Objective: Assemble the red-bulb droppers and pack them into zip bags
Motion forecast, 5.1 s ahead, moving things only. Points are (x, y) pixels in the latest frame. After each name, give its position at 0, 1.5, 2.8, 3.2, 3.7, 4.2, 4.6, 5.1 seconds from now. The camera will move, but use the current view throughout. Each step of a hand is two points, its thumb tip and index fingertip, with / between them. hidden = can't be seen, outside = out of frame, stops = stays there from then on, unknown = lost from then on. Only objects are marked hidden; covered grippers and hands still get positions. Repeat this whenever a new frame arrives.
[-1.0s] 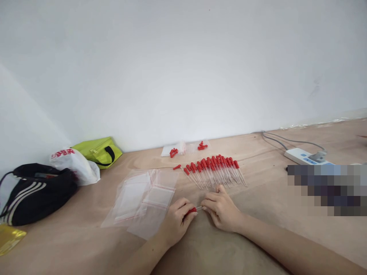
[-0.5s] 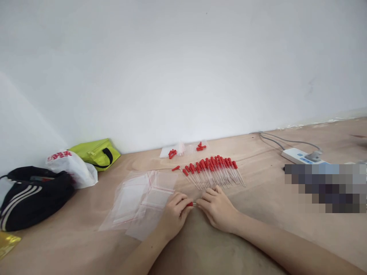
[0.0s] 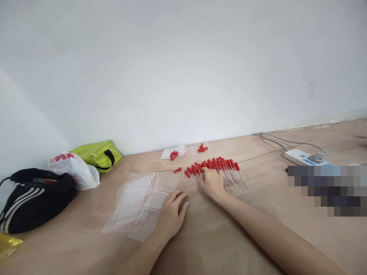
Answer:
red rubber bulb: (177, 170) (182, 177) (189, 198) (191, 202) (191, 206) (193, 204) (181, 188) (188, 167)
clear dropper tube: hidden (199, 204) (201, 199) (200, 202) (200, 204) (201, 203) (194, 198) (196, 179)
left hand: (186, 203)/(188, 196) (183, 180)/(186, 174) (192, 202)/(191, 199) (193, 203)/(198, 204) (196, 205)/(198, 211) (195, 205)/(197, 209) (187, 191)/(181, 184) (191, 173)/(187, 164)
right hand: (203, 175)/(203, 172) (204, 202)/(205, 205) (206, 202)/(203, 203) (206, 202)/(198, 204) (207, 204)/(198, 204) (203, 203)/(199, 206) (200, 208)/(197, 204) (205, 202)/(201, 204)

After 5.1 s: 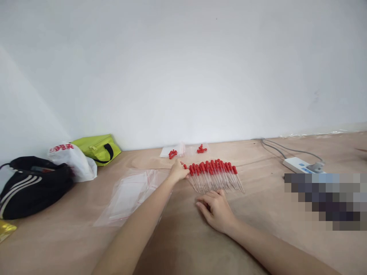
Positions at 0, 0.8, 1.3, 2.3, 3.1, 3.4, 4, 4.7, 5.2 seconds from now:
clear zip bag: (145, 210) (146, 210) (181, 213) (200, 226) (199, 218) stops
red-bulb dropper: hidden hidden hidden hidden hidden hidden hidden (228, 182) (225, 192)
left hand: (188, 173)/(185, 164) (164, 207)/(157, 195) (180, 220)/(190, 206) (200, 245)/(205, 211) (192, 233)/(199, 211) (190, 230)/(197, 208) stops
right hand: (199, 203)/(196, 204) (200, 203)/(197, 207) (208, 207)/(204, 204) (224, 252)/(213, 227) (221, 244)/(204, 208) (222, 248)/(203, 225) (210, 175)/(209, 175) (226, 174)/(225, 164) (228, 186)/(232, 181)

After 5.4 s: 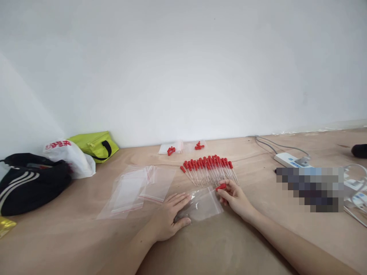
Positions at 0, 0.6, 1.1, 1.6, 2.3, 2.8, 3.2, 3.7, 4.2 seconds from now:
red-bulb dropper: (212, 192) (199, 208) (202, 206) stops
red-bulb dropper: hidden hidden hidden hidden (230, 183) (208, 199) (201, 201) stops
left hand: (190, 220)/(194, 197) (186, 219)/(191, 202) (185, 218)/(191, 208) (185, 219)/(192, 208) (185, 219)/(192, 206) (184, 218)/(189, 198) unknown
right hand: (217, 189)/(219, 186) (212, 205)/(205, 204) (214, 172)/(215, 175) (206, 166)/(205, 167) (226, 181)/(234, 170) (215, 197)/(217, 194) (213, 197)/(213, 200) (219, 164)/(218, 162) (221, 151)/(221, 152)

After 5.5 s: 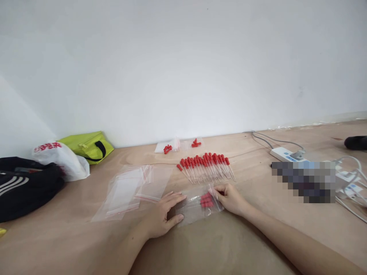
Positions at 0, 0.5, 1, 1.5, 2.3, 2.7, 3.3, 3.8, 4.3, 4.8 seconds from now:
red-bulb dropper: hidden (220, 167) (230, 176) (223, 181) (200, 198) stops
red-bulb dropper: hidden hidden hidden hidden hidden hidden hidden (226, 183) (224, 184) (208, 200)
left hand: (181, 217)/(186, 198) (182, 218)/(190, 206) (182, 217)/(190, 201) (182, 217)/(191, 204) (183, 217)/(191, 202) (182, 217)/(191, 207) (180, 217)/(191, 206) (181, 216)/(191, 204) stops
right hand: (210, 191)/(211, 203) (219, 163)/(218, 158) (228, 170)/(235, 160) (225, 176)/(229, 171) (211, 192)/(212, 188) (213, 190)/(214, 190) (214, 162)/(214, 154) (225, 178)/(230, 167) (224, 180)/(232, 176) (213, 197)/(215, 194)

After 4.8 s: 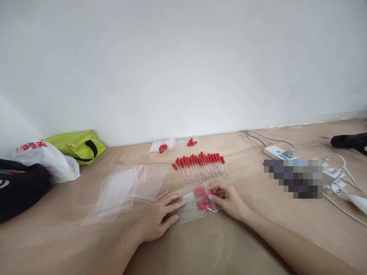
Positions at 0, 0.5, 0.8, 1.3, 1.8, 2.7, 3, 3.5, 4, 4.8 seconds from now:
clear zip bag: (194, 204) (195, 204) (195, 206) (191, 218) (156, 187) (161, 178) stops
red-bulb dropper: (204, 199) (195, 202) (194, 202) hidden hidden hidden hidden hidden hidden hidden
clear zip bag: hidden hidden hidden hidden hidden hidden (135, 186) (155, 181) (192, 228) (197, 225)
left hand: (176, 216)/(188, 203) (176, 217)/(188, 204) (176, 218)/(188, 204) (186, 215)/(189, 195) (159, 182)/(151, 173) (160, 175)/(171, 176) (146, 173)/(141, 168) (149, 178)/(145, 166) (182, 236)/(198, 227) (198, 242)/(211, 219)
right hand: (208, 196)/(210, 193) (205, 196)/(208, 201) (207, 191)/(212, 195) (200, 200)/(206, 200) (201, 199)/(202, 196) (202, 201)/(201, 198) (202, 201)/(201, 199) (205, 196)/(204, 197) (206, 162)/(206, 158) (215, 166)/(220, 154)

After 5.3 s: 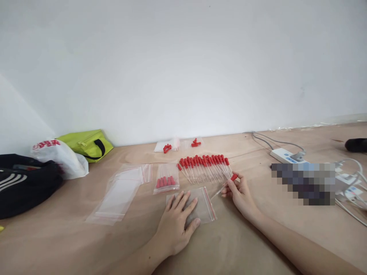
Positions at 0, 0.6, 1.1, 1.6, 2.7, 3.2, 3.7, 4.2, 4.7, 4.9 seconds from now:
clear zip bag: (196, 216) (192, 207) (191, 206) (196, 202) (204, 203) (205, 203) (204, 204) (203, 203) (206, 204) (206, 205)
red-bulb dropper: (225, 186) (223, 187) (205, 203) (203, 200) (205, 205) stops
red-bulb dropper: hidden hidden hidden hidden hidden (233, 179) (214, 191) (203, 201) stops
right hand: (228, 179)/(231, 175) (226, 180)/(228, 177) (210, 205)/(210, 202) (211, 203)/(209, 203) (208, 164)/(207, 157) (232, 174)/(238, 164) (219, 186)/(222, 185) (214, 195)/(215, 204) (211, 169)/(208, 167) (211, 168)/(208, 165)

